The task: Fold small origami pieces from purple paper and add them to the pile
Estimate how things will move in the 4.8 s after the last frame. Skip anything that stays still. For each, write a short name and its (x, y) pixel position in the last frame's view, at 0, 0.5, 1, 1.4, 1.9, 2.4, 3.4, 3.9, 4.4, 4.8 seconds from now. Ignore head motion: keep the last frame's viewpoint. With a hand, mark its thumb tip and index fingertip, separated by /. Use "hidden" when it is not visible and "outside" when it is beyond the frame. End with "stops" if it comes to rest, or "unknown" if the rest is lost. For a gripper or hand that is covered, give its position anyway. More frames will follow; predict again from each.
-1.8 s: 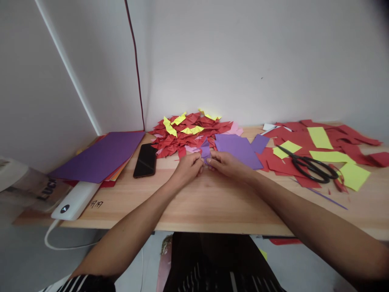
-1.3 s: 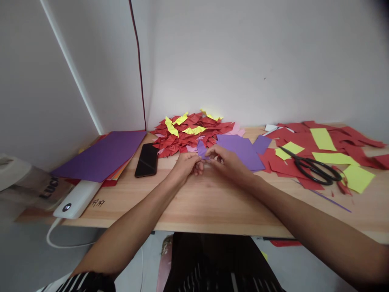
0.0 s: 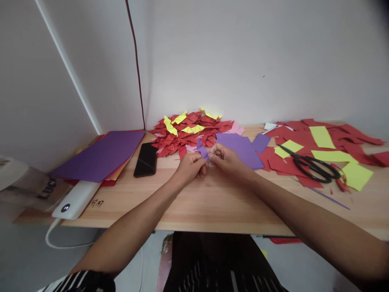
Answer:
left hand: (205, 162)/(206, 168) (203, 163)/(202, 172) (204, 164)/(203, 172) (206, 164)/(202, 173) (205, 163)/(200, 172) (204, 163)/(200, 172) (201, 158)/(198, 166) (204, 159)/(201, 166) (203, 159)/(204, 163) (202, 158)/(203, 162)
right hand: (209, 155)/(212, 157) (210, 161)/(212, 166) (209, 163)/(210, 167) (208, 162)/(212, 167) (207, 162)/(211, 167) (207, 162)/(211, 168) (208, 159)/(210, 156) (209, 158)/(209, 156) (209, 157)/(207, 157) (209, 158)/(206, 159)

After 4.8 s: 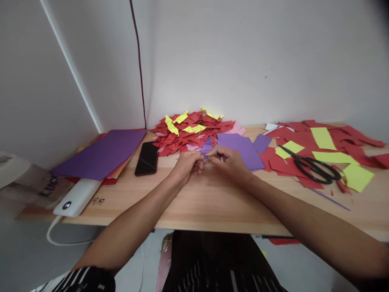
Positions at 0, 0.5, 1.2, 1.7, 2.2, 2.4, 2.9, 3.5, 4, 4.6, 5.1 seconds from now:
right hand: (211, 157)/(208, 158) (212, 158)/(207, 161) (209, 159)/(212, 161) (211, 160)/(212, 162) (209, 161)/(211, 166) (208, 161)/(211, 167) (208, 162)/(212, 168) (208, 162)/(211, 171) stops

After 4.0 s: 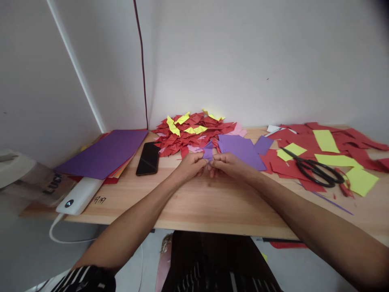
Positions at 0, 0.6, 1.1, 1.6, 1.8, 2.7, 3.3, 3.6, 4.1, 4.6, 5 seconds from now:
small folded purple origami piece: (208, 153) (208, 154) (208, 154) (209, 156) (210, 152) (205, 151) (207, 150) (205, 150) (205, 152) (205, 160) (204, 167)
left hand: (207, 162)/(205, 168) (204, 161)/(200, 167) (205, 160)/(201, 166) (204, 159)/(202, 164) (206, 155)/(202, 163) (193, 150)/(192, 154) (205, 151)/(200, 147) (199, 151)/(198, 150) (194, 148)/(196, 151) (192, 159)/(196, 158) (190, 151)/(188, 158)
right hand: (208, 165)/(210, 172) (207, 164)/(210, 170) (207, 164)/(210, 172) (209, 156)/(211, 162) (211, 152)/(213, 160) (211, 152)/(212, 160) (211, 152)/(212, 158) (211, 151)/(213, 154) (215, 148)/(219, 157) (218, 156)/(223, 164) (219, 152)/(229, 161)

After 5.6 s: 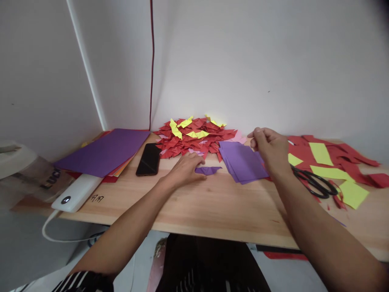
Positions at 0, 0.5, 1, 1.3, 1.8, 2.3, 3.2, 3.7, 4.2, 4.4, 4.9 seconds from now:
white pen with black ends: (274, 141) (274, 141) (274, 141) (274, 141) (274, 141) (274, 141) (293, 116) (230, 159) (227, 165) (226, 167) (225, 168)
left hand: (205, 177)/(205, 165) (203, 174)/(204, 169) (203, 174)/(204, 170) (203, 174)/(203, 170) (203, 174)/(203, 170) (203, 174)/(203, 170) (206, 179)/(204, 170) (209, 179)/(204, 169) (204, 175)/(204, 174) (202, 174)/(204, 176) (205, 173)/(205, 177)
right hand: (256, 130)/(249, 138) (291, 140)/(287, 143) (333, 169)/(331, 171) (274, 159)/(274, 155) (226, 159)/(234, 155) (239, 156)/(239, 150) (286, 126)/(291, 125) (219, 156)/(217, 164) (214, 166)/(211, 173) (213, 168)/(210, 168) (210, 168)/(211, 170)

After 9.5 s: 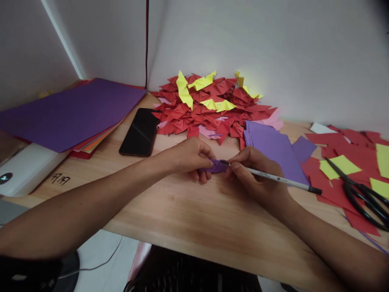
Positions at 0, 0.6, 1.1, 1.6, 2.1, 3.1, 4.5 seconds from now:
small folded purple origami piece: (218, 166) (217, 167) (216, 166) (216, 167) (216, 167) (216, 167) (226, 164)
right hand: (231, 164)/(232, 168) (230, 166)/(231, 169) (229, 167)/(231, 170) (230, 166)/(231, 169) (229, 167)/(231, 170) (230, 167)/(231, 170) (252, 152)/(239, 146)

